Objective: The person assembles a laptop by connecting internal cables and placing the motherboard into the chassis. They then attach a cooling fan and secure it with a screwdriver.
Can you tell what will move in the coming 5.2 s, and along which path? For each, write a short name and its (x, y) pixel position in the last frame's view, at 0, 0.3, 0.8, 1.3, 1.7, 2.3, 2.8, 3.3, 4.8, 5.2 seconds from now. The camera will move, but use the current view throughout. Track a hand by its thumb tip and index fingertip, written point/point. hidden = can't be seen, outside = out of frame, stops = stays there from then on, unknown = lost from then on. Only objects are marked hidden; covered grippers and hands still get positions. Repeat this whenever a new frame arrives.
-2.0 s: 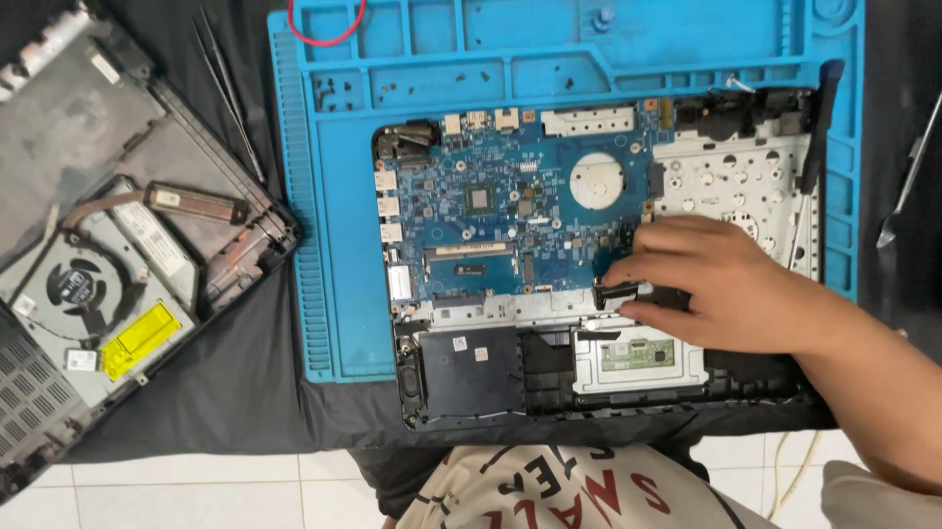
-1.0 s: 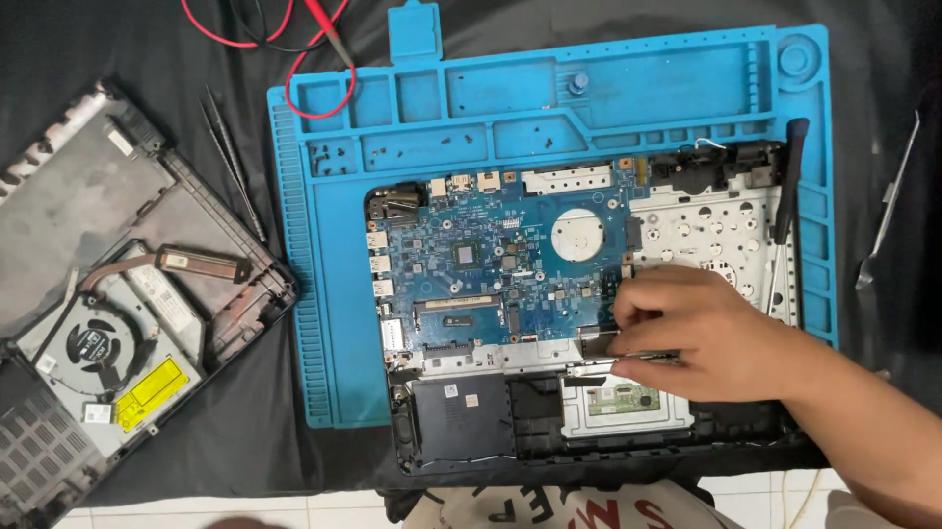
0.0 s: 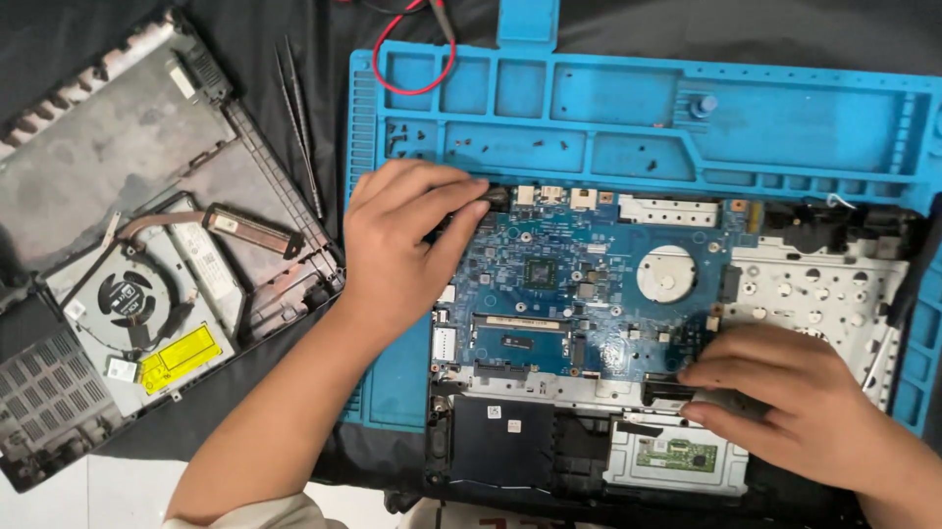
display cable with brown taped connector: (492, 200) (491, 210) (495, 212) (482, 214) (487, 216) (484, 222) stops
left hand: (481, 206)/(479, 186) (475, 213)/(483, 199) (480, 218)/(476, 205) (454, 230)/(453, 211) (458, 254)/(464, 241) (442, 273)/(438, 264) (461, 271)/(452, 243) (455, 264)/(459, 233) (459, 247)/(460, 227) (465, 278)/(466, 250)
right hand: (692, 414)/(690, 385) (693, 415)/(691, 383) (649, 343)/(652, 304) (497, 225)/(499, 203) (504, 219)/(510, 203) (503, 226)/(501, 213) (498, 230)/(495, 217) stops

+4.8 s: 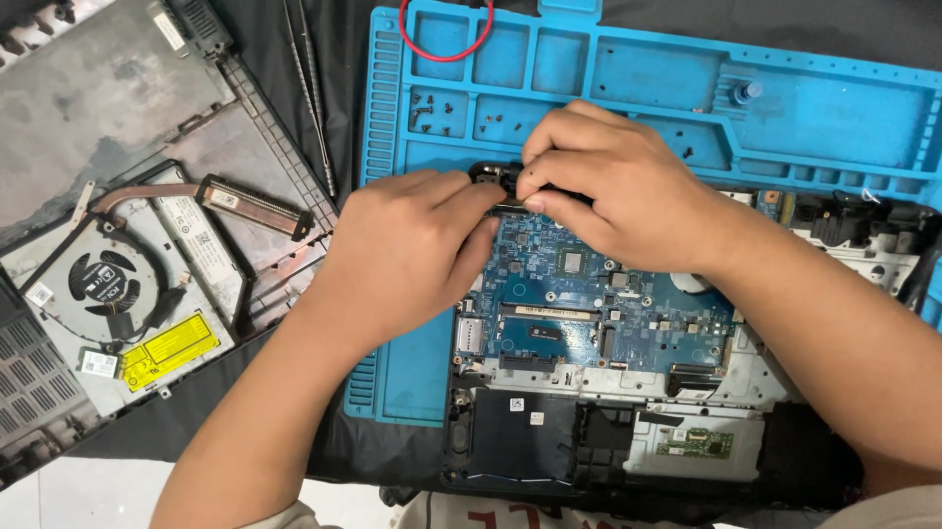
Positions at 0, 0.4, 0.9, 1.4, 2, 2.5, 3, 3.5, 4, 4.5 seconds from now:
left hand: (492, 223)/(495, 201) (495, 256)/(497, 226) (504, 259)/(496, 219) (475, 233)/(494, 189) (456, 232)/(481, 220) (456, 238)/(479, 220) (458, 313)/(478, 207) (440, 339)/(473, 199) (435, 340)/(468, 199) (434, 338)/(466, 196)
right hand: (535, 203)/(529, 195) (535, 204)/(530, 196) (536, 198)/(535, 188) (545, 220)/(523, 209) (530, 227)/(512, 212) (527, 221)/(511, 209) (527, 211)/(514, 201) (526, 300)/(506, 284) (482, 375)/(459, 363) (479, 376)/(461, 359)

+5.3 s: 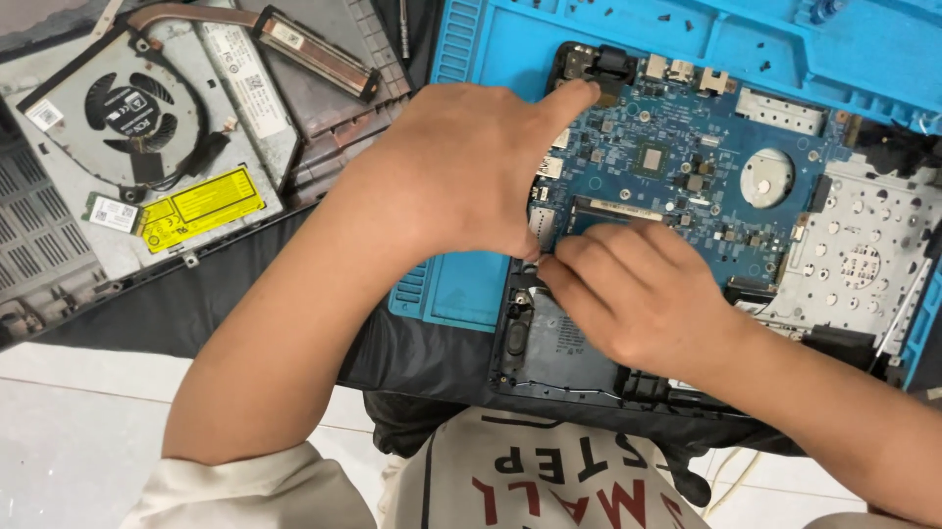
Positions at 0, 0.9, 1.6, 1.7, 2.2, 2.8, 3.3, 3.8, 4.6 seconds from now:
left hand: (516, 244)/(582, 90) (530, 252)/(603, 87) (523, 250)/(599, 87) (526, 258)/(601, 87) (528, 261)/(593, 90) (516, 250)/(592, 88) (533, 251)/(593, 84) (527, 246)/(588, 85) (526, 225)/(585, 89)
right hand: (571, 286)/(553, 264) (574, 284)/(572, 254) (569, 283)/(569, 255) (581, 286)/(565, 258) (565, 276)/(564, 264) (581, 286)/(560, 259) (581, 284)/(561, 255) (562, 264)/(562, 255) (565, 284)/(559, 270)

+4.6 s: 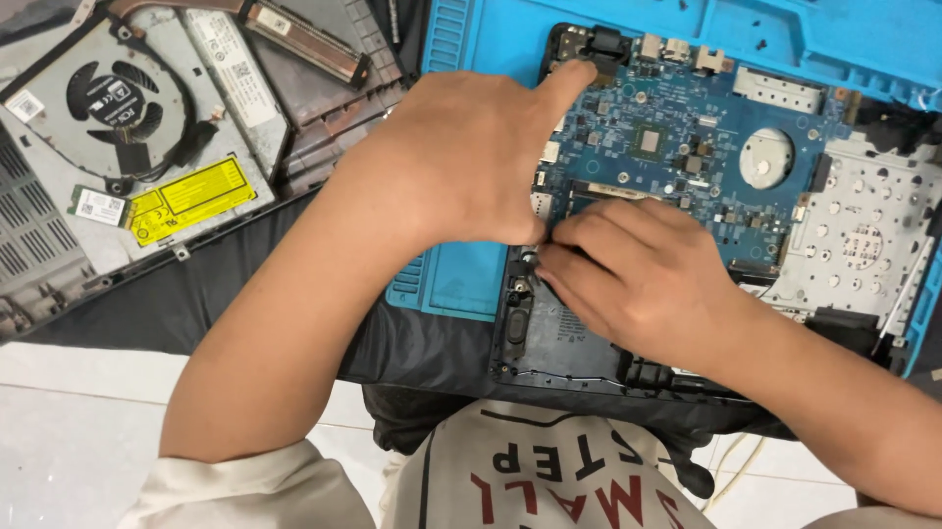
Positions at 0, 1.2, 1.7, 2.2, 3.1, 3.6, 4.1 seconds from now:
left hand: (516, 212)/(572, 71) (505, 217)/(577, 69) (514, 221)/(572, 68) (513, 226)/(571, 72) (508, 208)/(577, 74) (526, 198)/(574, 74) (550, 152)/(588, 75)
right hand: (556, 271)/(549, 256) (581, 268)/(554, 238) (564, 260)/(546, 246) (557, 251)/(557, 244) (554, 253)/(558, 248) (553, 245)/(555, 239) (848, 184)/(869, 159)

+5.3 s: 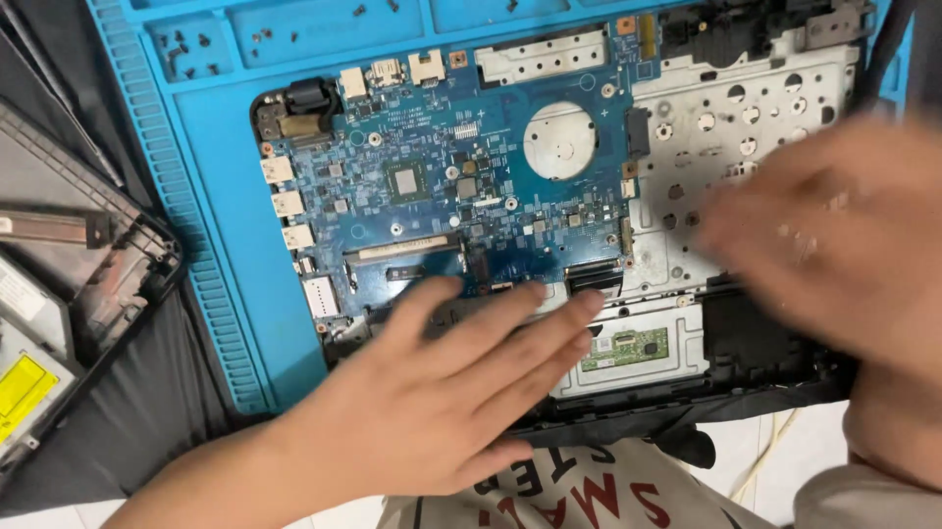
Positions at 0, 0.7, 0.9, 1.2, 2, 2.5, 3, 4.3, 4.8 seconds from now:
left hand: (522, 441)/(565, 324) (520, 442)/(559, 321) (519, 443)/(561, 325) (520, 438)/(551, 326) (519, 427)/(543, 332) (523, 397)/(536, 322) (515, 346)/(538, 292) (530, 322)/(548, 278) (536, 321)/(536, 297)
right hand: (708, 234)/(708, 217) (623, 307)/(607, 269) (628, 310)/(606, 276) (640, 314)/(605, 280) (648, 320)/(610, 291) (639, 280)/(634, 263) (634, 288)/(638, 275) (629, 289)/(621, 273) (628, 296)/(622, 271)

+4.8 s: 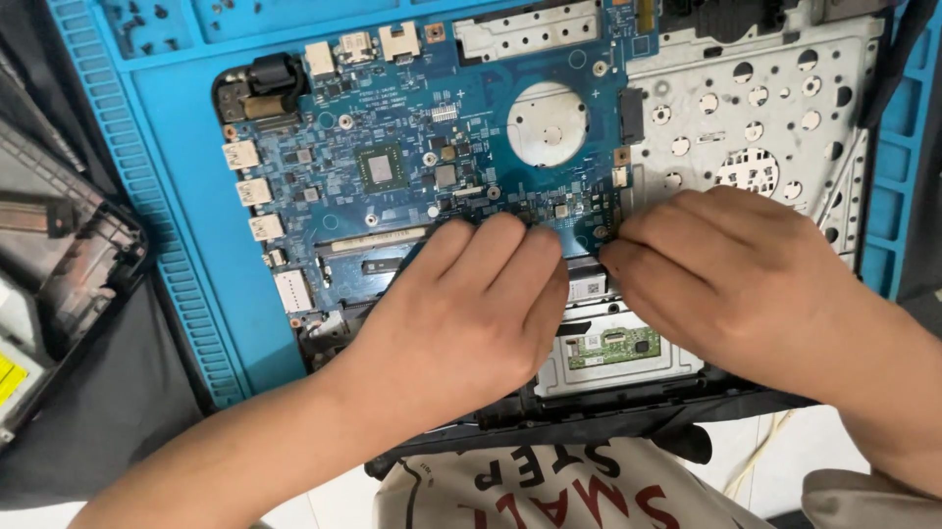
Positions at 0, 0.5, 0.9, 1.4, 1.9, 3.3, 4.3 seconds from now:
left hand: (524, 312)/(524, 287) (529, 314)/(536, 281) (533, 318)/(540, 282) (527, 303)/(538, 269) (527, 304)/(542, 270) (537, 297)/(545, 274) (515, 320)/(522, 273)

